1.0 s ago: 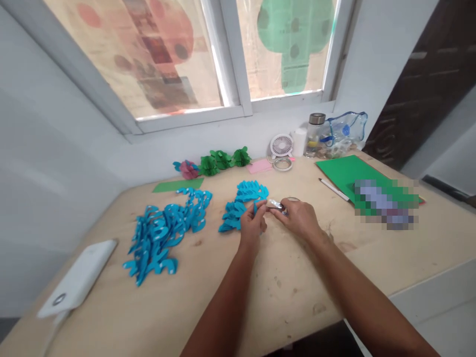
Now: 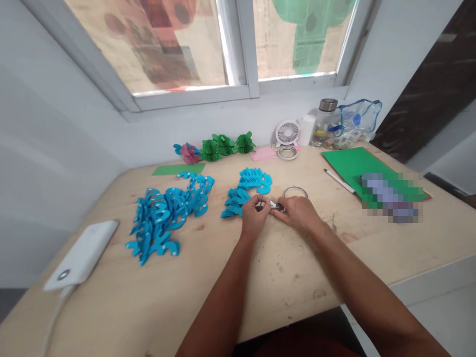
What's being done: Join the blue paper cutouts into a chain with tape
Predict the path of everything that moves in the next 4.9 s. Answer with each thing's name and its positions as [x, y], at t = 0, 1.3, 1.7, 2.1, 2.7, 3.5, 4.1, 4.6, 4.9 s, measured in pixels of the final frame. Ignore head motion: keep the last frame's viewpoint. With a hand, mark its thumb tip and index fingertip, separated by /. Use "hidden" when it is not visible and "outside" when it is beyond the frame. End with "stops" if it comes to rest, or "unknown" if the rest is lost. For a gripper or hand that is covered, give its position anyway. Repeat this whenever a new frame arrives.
small blue-handled scissors: [278, 206] [297, 195] [301, 196] [301, 198] [307, 202] [316, 207] [316, 207] [316, 207] hidden
blue paper cutout: [259, 206] [252, 203] [258, 204] [262, 205] [265, 205] [270, 208] [271, 210] [271, 210] [274, 207]
left hand: [268, 204]/[269, 205] [266, 196]/[264, 197] [272, 199]/[271, 199] [277, 201]/[275, 201] [279, 202]/[278, 203] [283, 204]/[277, 191] [286, 205]/[278, 190] [287, 207]/[275, 188] [285, 205]/[274, 186]
right hand: [271, 211]/[279, 208] [291, 199]/[293, 196] [299, 196]/[303, 198] [299, 189]/[298, 193] [283, 203]/[284, 206] [277, 201]/[274, 190] [274, 204]/[271, 190] [275, 203]/[273, 190] [281, 197]/[280, 186]

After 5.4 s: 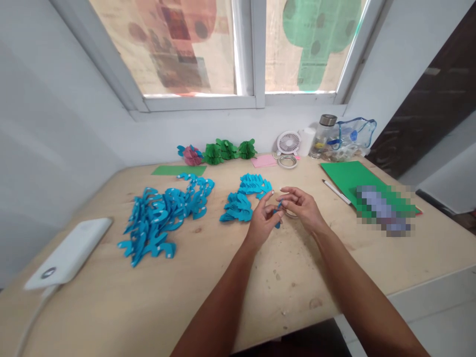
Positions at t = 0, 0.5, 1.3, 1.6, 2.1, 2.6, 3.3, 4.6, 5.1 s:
left hand: [285, 212]/[274, 192] [281, 209]/[274, 193] [280, 210]/[269, 192] [281, 211]/[270, 192] [281, 212]/[270, 191] [278, 211]/[269, 192] [269, 207]/[254, 191] stops
right hand: [283, 203]/[281, 192] [282, 204]/[280, 193] [282, 207]/[278, 193] [282, 205]/[280, 193] [283, 205]/[280, 194] [281, 207]/[278, 194] [280, 203]/[277, 199] [276, 208]/[279, 213] [276, 208]/[278, 215]

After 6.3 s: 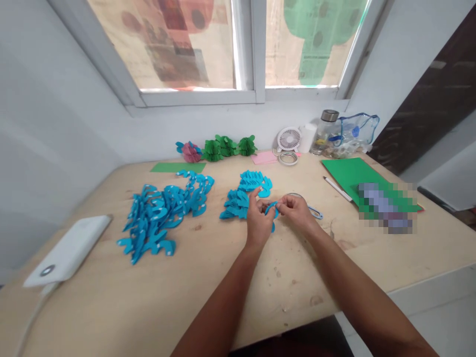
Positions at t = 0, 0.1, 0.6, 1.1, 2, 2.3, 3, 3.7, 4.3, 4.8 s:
blue paper cutout: [272, 211] [273, 212] [280, 215] [287, 222] [286, 220] [288, 219] [279, 212] [280, 211] [273, 204] [272, 204]
left hand: [275, 207]/[262, 188] [275, 208]/[263, 188] [283, 211]/[271, 190] [289, 220]/[282, 192] [282, 220]/[285, 193] [284, 219]/[287, 192] [280, 211]/[272, 188] [281, 210]/[273, 192] [273, 208]/[266, 192] [271, 208]/[267, 191]
right hand: [276, 206]/[279, 210] [277, 206]/[281, 210] [284, 198]/[282, 199] [286, 196]/[284, 201] [288, 195]/[291, 202] [291, 195]/[293, 199] [289, 193]/[290, 191] [286, 201]/[285, 187] [281, 205]/[280, 206] [277, 210]/[278, 214]

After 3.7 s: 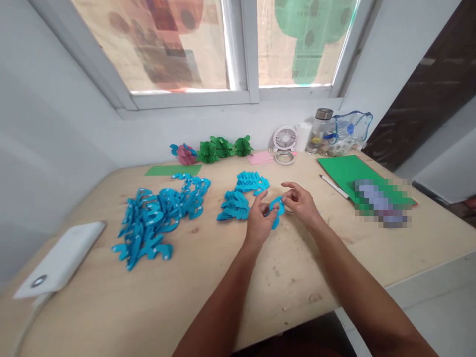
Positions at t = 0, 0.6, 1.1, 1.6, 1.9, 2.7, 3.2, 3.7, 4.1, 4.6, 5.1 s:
blue paper cutout: [277, 210] [270, 204] [269, 203] [269, 203] [268, 203] [264, 201] [263, 200] [262, 200] stops
left hand: [278, 209]/[269, 192] [270, 208]/[263, 192] [268, 208]/[264, 190] [269, 208]/[263, 191] [269, 206]/[261, 190] [265, 203]/[256, 190] [265, 202]/[255, 190] [263, 202]/[253, 190] stops
right hand: [282, 200]/[281, 186] [277, 204]/[276, 206] [274, 210]/[275, 214] [276, 208]/[275, 212] [275, 207]/[272, 210] [272, 205]/[267, 207] [271, 205]/[266, 205] [271, 205]/[266, 203] stops

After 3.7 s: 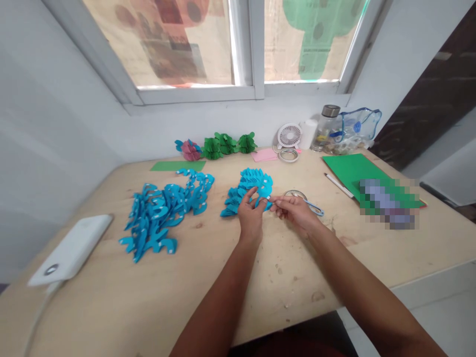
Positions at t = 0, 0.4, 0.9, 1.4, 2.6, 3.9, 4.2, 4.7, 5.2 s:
right hand: [275, 203]/[269, 201] [273, 203]/[269, 202] [272, 204]/[267, 200] [273, 204]/[267, 200] [272, 206]/[265, 202] [275, 201]/[273, 201] [274, 202]/[275, 205] stops

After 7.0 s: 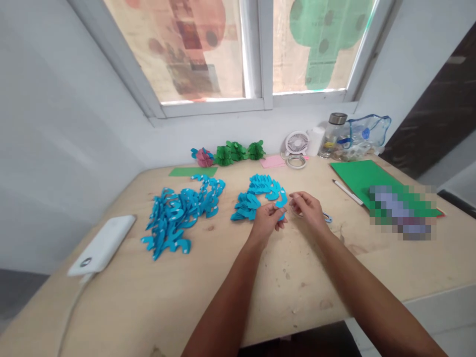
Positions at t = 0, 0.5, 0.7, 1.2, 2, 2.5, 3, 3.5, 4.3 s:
blue paper cutout: [280, 201] [219, 199] stops
blue paper cutout: hidden [254, 213] [254, 213] [255, 212] [270, 210] [278, 215] [279, 209] [280, 208] [281, 214]
left hand: [287, 208]/[286, 213] [218, 200]/[214, 204] [221, 201]/[219, 203] [254, 214]/[253, 212] [266, 222]/[268, 224] [272, 227]/[274, 228] [280, 217]/[281, 209] [282, 216]/[282, 210] [283, 217]/[282, 215]
right hand: [294, 195]/[291, 199] [321, 187]/[319, 187] [321, 187]/[321, 189] [307, 195]/[306, 199] [282, 206]/[277, 205] [282, 205]/[282, 217] [281, 208]/[285, 216] [283, 202]/[285, 214] [284, 203]/[281, 204]

